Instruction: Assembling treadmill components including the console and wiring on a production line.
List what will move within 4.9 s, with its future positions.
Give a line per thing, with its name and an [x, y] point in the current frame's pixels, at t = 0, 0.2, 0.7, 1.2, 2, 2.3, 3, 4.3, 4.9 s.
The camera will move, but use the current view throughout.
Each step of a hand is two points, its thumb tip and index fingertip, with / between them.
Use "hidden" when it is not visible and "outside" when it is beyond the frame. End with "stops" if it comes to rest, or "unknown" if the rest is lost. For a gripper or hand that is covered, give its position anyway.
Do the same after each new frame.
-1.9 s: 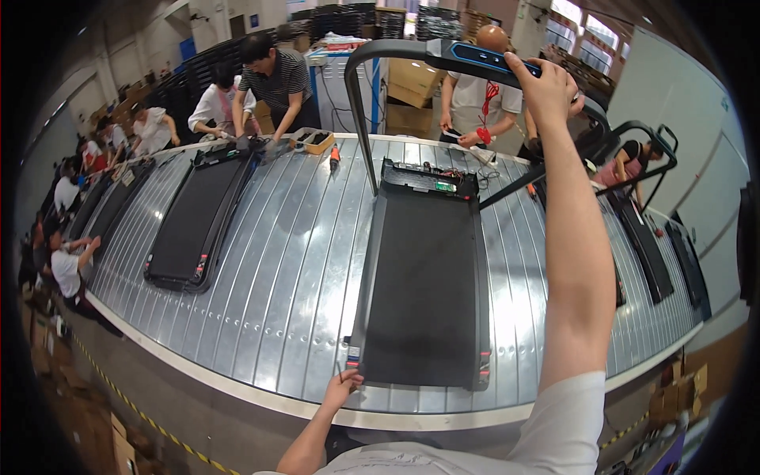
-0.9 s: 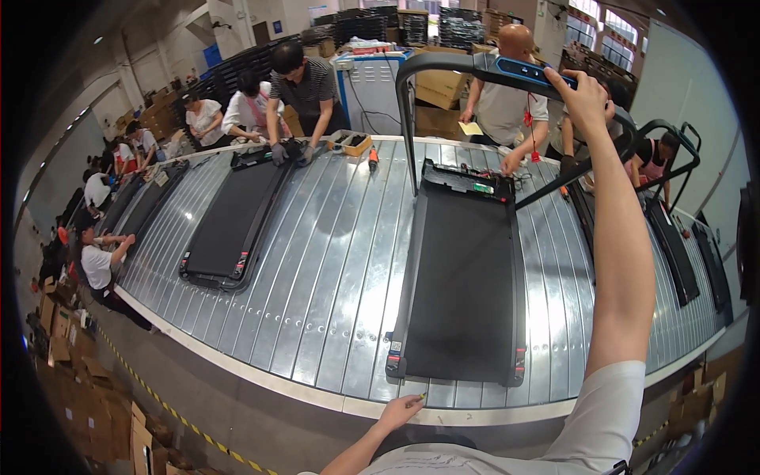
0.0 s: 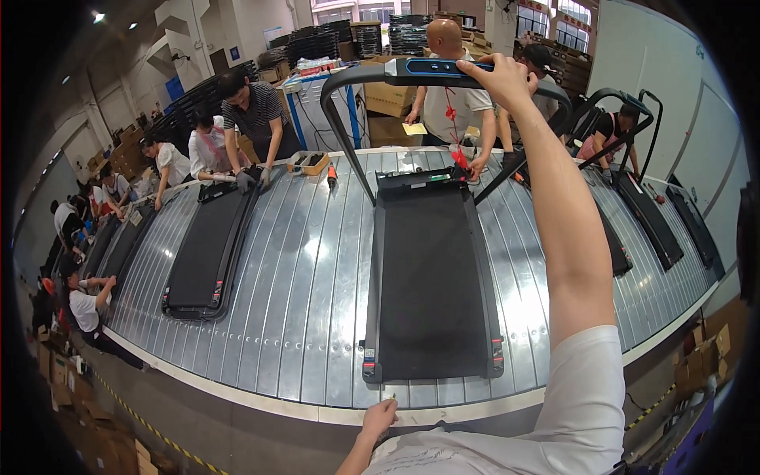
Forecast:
black treadmill handlebar frame with blue console: [441, 68] [423, 65] [430, 71] [423, 65] [454, 76] [453, 78] [457, 77] [442, 74] [454, 75]
T-handle hex wrench with yellow and black grip: [391, 399] [390, 401] [384, 412] [379, 407] hidden hidden hidden [376, 406] [380, 401]
left hand: [397, 403]/[396, 405] [387, 404]/[387, 408] [375, 408]/[376, 412] [375, 402]/[373, 404] [382, 412]/[380, 412] [387, 421]/[384, 422] [372, 413]/[369, 415] [389, 414]/[386, 416] [382, 402]/[379, 404]
right hand: [459, 69]/[484, 61] [444, 66]/[471, 54] [451, 66]/[472, 59] [463, 57]/[460, 53] [495, 75]/[500, 69] [489, 76]/[494, 68] [495, 74]/[499, 68] [487, 72]/[492, 65] [500, 72]/[497, 65]

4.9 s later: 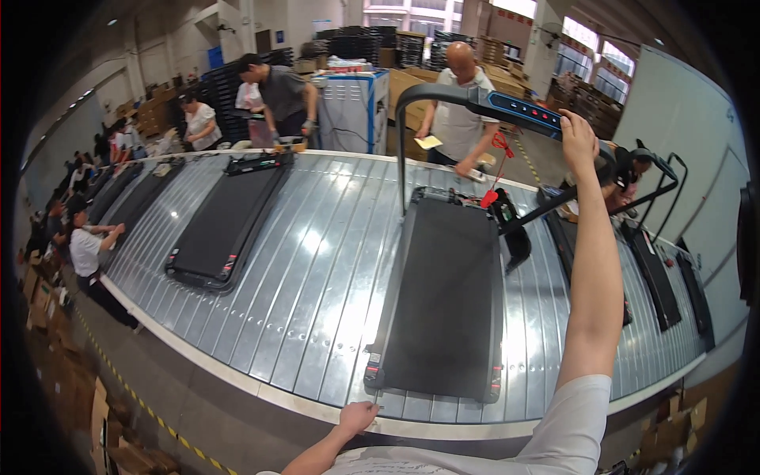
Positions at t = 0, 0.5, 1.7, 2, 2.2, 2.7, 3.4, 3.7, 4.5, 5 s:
T-handle hex wrench with yellow and black grip: [376, 406] hidden [369, 408] [368, 400] [382, 416] [363, 416] [367, 405] [372, 408] [363, 405] [340, 427]
left hand: [378, 408]/[373, 409] [380, 392]/[378, 394] [365, 405]/[364, 402] [369, 397]/[365, 396] [375, 390]/[378, 397] [369, 398]/[367, 407] [374, 391]/[374, 396] [375, 392]/[375, 398] [368, 391]/[367, 397] [348, 410]/[343, 413]
right hand: [566, 119]/[564, 112] [573, 123]/[568, 116] [561, 123]/[568, 107] [558, 185]/[565, 152] [396, 393]/[402, 364] [355, 434]/[359, 427] [365, 419]/[371, 414] [365, 423]/[368, 415] [347, 419]/[366, 416] [332, 433]/[340, 425]

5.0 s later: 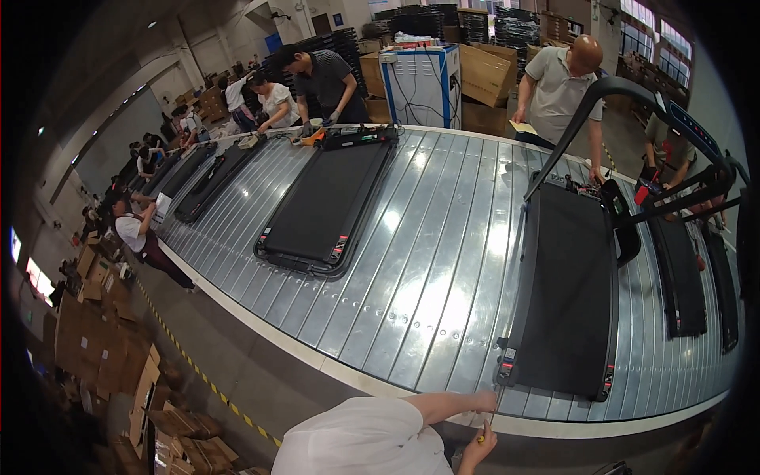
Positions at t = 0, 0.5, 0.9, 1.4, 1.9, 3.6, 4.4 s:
T-handle hex wrench with yellow and black grip: [487, 424] [507, 420] [503, 424] [516, 409] [516, 425] [615, 412] [667, 416]
left hand: [493, 406]/[487, 410] [421, 388]/[420, 390] [402, 387]/[404, 385] [411, 384]/[412, 381] [397, 397]/[400, 392] [513, 441]/[511, 438] [568, 454]/[562, 453]
right hand: [482, 431]/[492, 422] [506, 436]/[504, 429] [491, 431]/[496, 431] [511, 419]/[517, 415] [523, 438]/[522, 433] [612, 427]/[613, 420] [662, 427]/[667, 418]

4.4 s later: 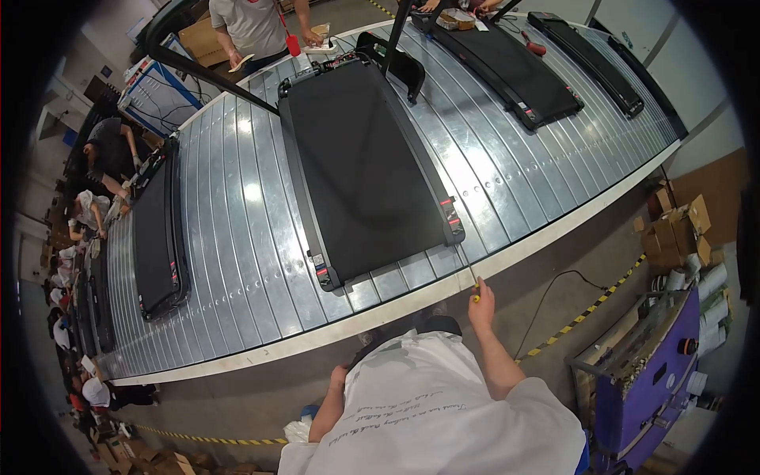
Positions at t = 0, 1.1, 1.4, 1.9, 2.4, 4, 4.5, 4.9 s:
T-handle hex wrench with yellow and black grip: [474, 278] [491, 291] [494, 288] [498, 284] [502, 280] [493, 254] [501, 256] [489, 268]
left hand: [351, 369]/[349, 368] [361, 389]/[362, 388] [364, 376]/[363, 371] [364, 385]/[363, 381] [352, 372]/[351, 368] [362, 349]/[361, 344] [348, 368]/[345, 364] [345, 376]/[342, 374]
right hand: [475, 295]/[478, 280] [482, 273]/[481, 269] [475, 271]/[473, 269] [480, 271]/[476, 272] [509, 289]/[512, 283] [512, 273]/[501, 276] [511, 271]/[520, 261] [492, 284]/[490, 283]

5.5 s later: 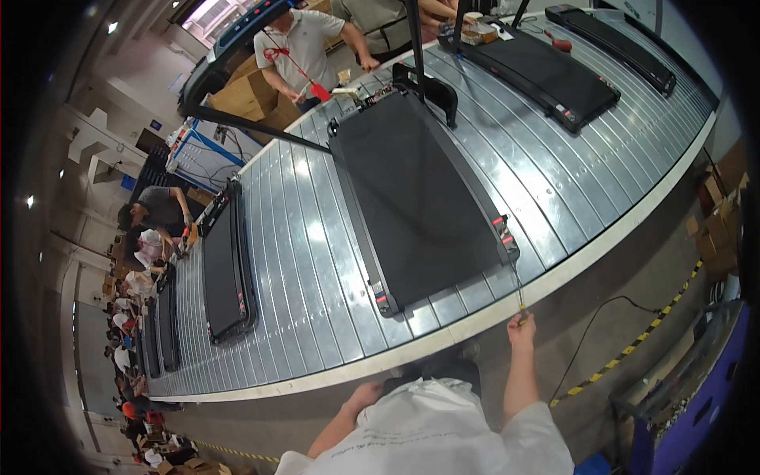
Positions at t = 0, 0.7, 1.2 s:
T-handle hex wrench with yellow and black grip: [520, 298] [524, 279] hidden
left hand: [382, 383]/[383, 379] [367, 400]/[368, 395] [396, 389]/[399, 382]
right hand: [536, 310]/[529, 307] [535, 305]/[538, 288] [533, 351]/[528, 350]

